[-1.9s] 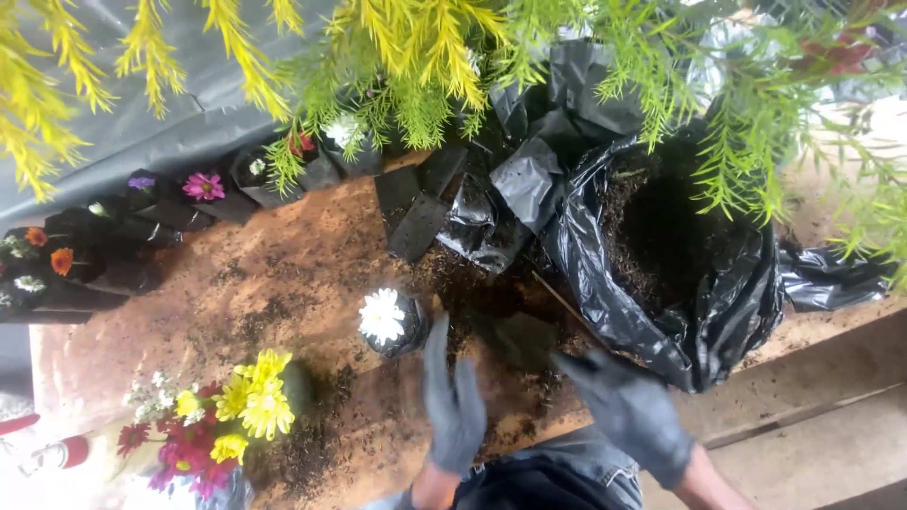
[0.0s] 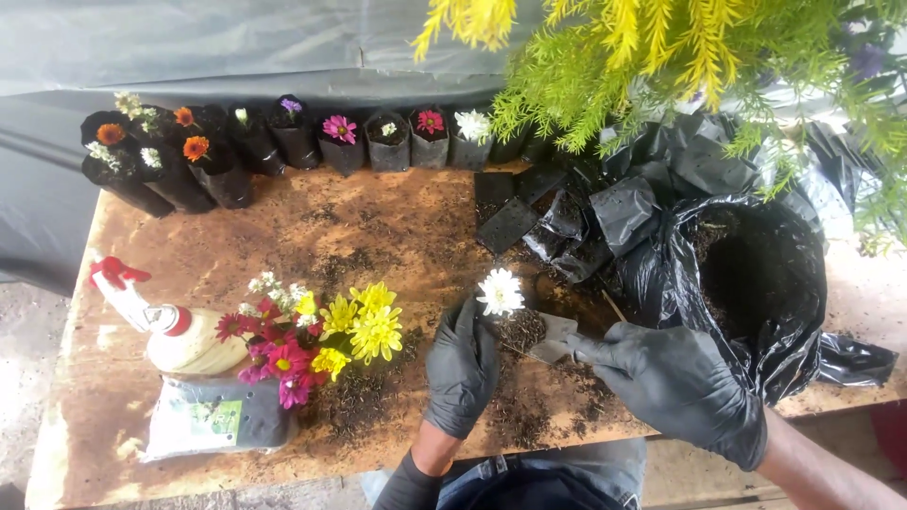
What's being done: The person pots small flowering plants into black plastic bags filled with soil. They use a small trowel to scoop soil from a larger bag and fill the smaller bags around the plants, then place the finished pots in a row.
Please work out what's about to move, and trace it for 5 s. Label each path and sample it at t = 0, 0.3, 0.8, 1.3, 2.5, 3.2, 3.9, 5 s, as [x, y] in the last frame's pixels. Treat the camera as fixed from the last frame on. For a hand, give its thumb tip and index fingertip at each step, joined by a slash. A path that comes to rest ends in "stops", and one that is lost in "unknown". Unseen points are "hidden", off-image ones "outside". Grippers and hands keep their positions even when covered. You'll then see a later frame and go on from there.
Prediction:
small metal trowel with black handle: [561, 340] [568, 345] [583, 318] [577, 301] [584, 312] [576, 340] [609, 346] [601, 354]
left hand: [481, 329]/[474, 297] [477, 332]/[483, 305] [490, 320]/[483, 319] [486, 320]/[484, 290] [490, 318]/[486, 303] [501, 310]/[493, 278] [520, 308]/[502, 272] [521, 295]/[495, 273]
right hand: [595, 368]/[597, 356] [608, 374]/[580, 336] [639, 332]/[593, 308] [651, 305]/[589, 287] [629, 342]/[603, 309] [623, 370]/[602, 343] [624, 388]/[623, 360] [524, 347]/[522, 289]

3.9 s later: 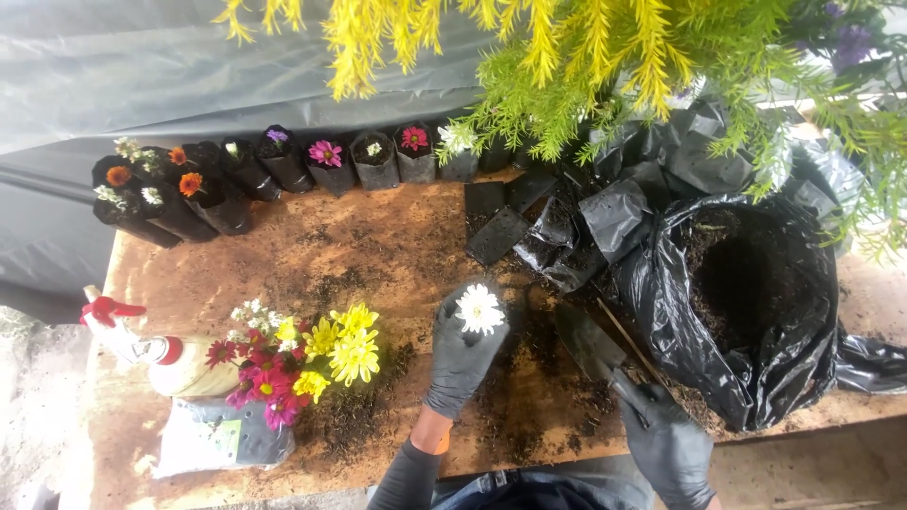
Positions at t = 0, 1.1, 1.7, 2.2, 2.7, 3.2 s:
black planting bag with large white flower: [479, 317] [483, 324] [480, 328] [476, 335] [471, 309] [300, 192]
left hand: [500, 323]/[481, 287] [503, 309]/[476, 288] [494, 310]/[490, 297] [489, 364]/[436, 317] [472, 350]/[429, 301] [307, 202]/[287, 180]
right hand: [619, 400]/[617, 372] [507, 362]/[504, 303] [505, 323]/[478, 302] [504, 322]/[473, 306] [500, 301]/[473, 295] [294, 225]/[313, 176]

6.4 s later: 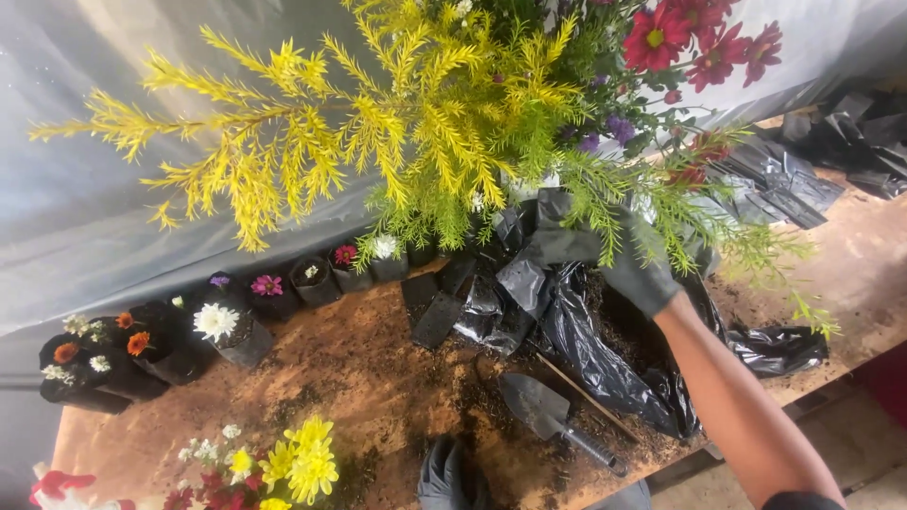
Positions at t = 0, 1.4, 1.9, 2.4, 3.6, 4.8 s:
small black plastic planting bag: [567, 244] [494, 468] [500, 470] [495, 469] outside [439, 438]
left hand: [479, 465]/[458, 436] [454, 446]/[477, 425] [467, 443]/[477, 426] [463, 448]/[475, 432] outside/[374, 483] [407, 449]/[414, 427]

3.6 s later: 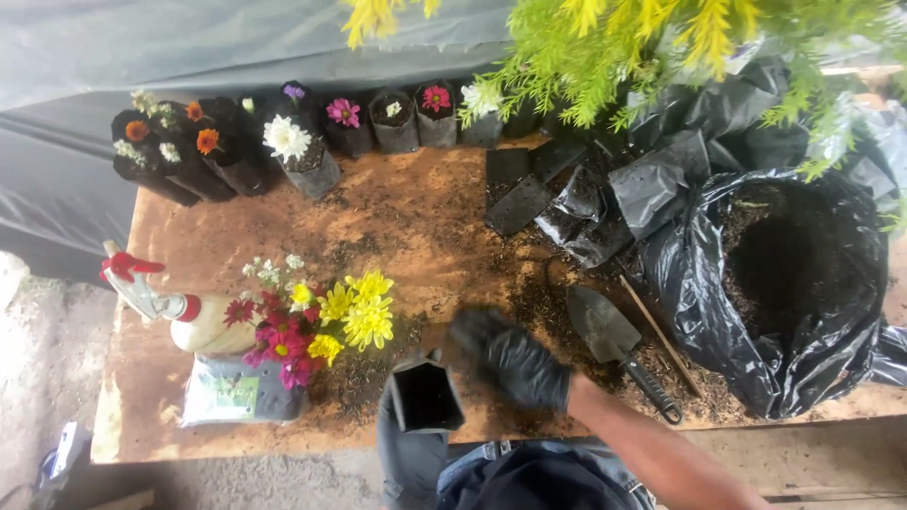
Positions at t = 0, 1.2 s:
small black plastic planting bag: [425, 397] [490, 331]
left hand: [405, 382]/[423, 357] [456, 331]/[468, 313]
right hand: [499, 326]/[455, 316] [546, 381]/[531, 334]

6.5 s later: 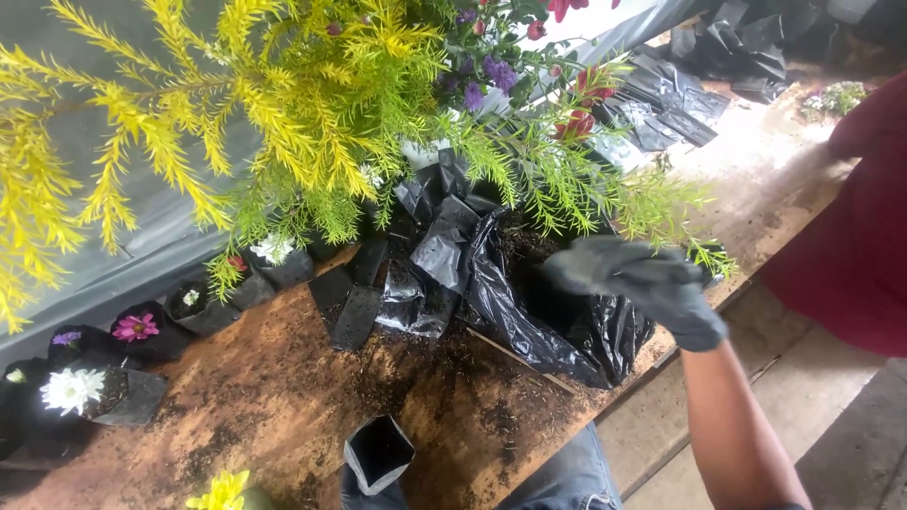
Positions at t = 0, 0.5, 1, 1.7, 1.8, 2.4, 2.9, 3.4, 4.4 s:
small metal trowel with black handle: [588, 266] [547, 264] [577, 267] [520, 353] [503, 364] [513, 364] [560, 281] [566, 270] [473, 386]
right hand: [674, 292]/[631, 283] [550, 270]/[552, 271] [603, 271]/[609, 263] [529, 351]/[520, 361] [490, 373]/[485, 387] [516, 376]/[507, 378] [560, 286]/[563, 285] [596, 281]/[601, 271] [478, 397]/[481, 403]

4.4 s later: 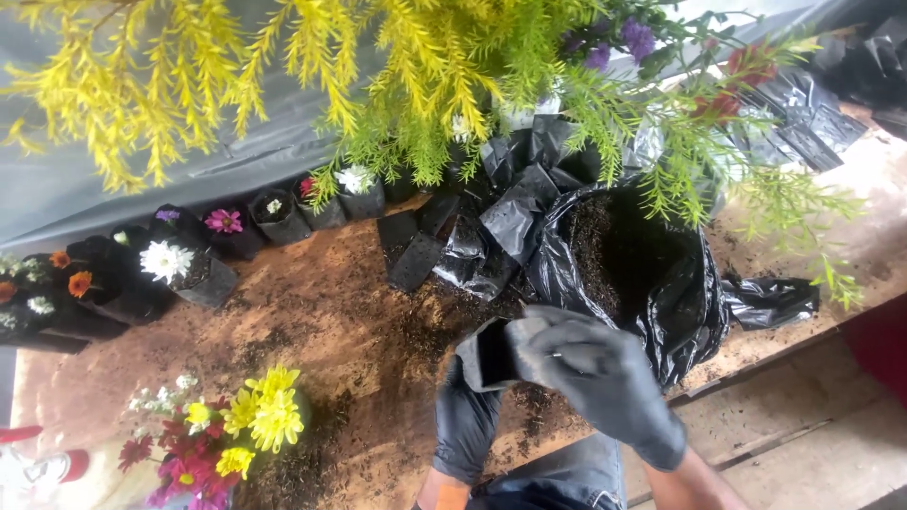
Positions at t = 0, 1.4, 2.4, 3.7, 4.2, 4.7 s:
small metal trowel with black handle: [533, 344] [654, 271] [535, 347] [646, 297] [662, 292] [520, 349]
left hand: [458, 357]/[482, 333] [457, 353]/[475, 328] [467, 359]/[479, 331] [461, 365]/[464, 337] [452, 355]/[465, 328] [446, 355]/[472, 329]
right hand: [536, 356]/[537, 362] [675, 280]/[698, 262] [536, 351]/[532, 353] [642, 288]/[645, 281] [683, 298]/[695, 292] [531, 359]/[523, 349]

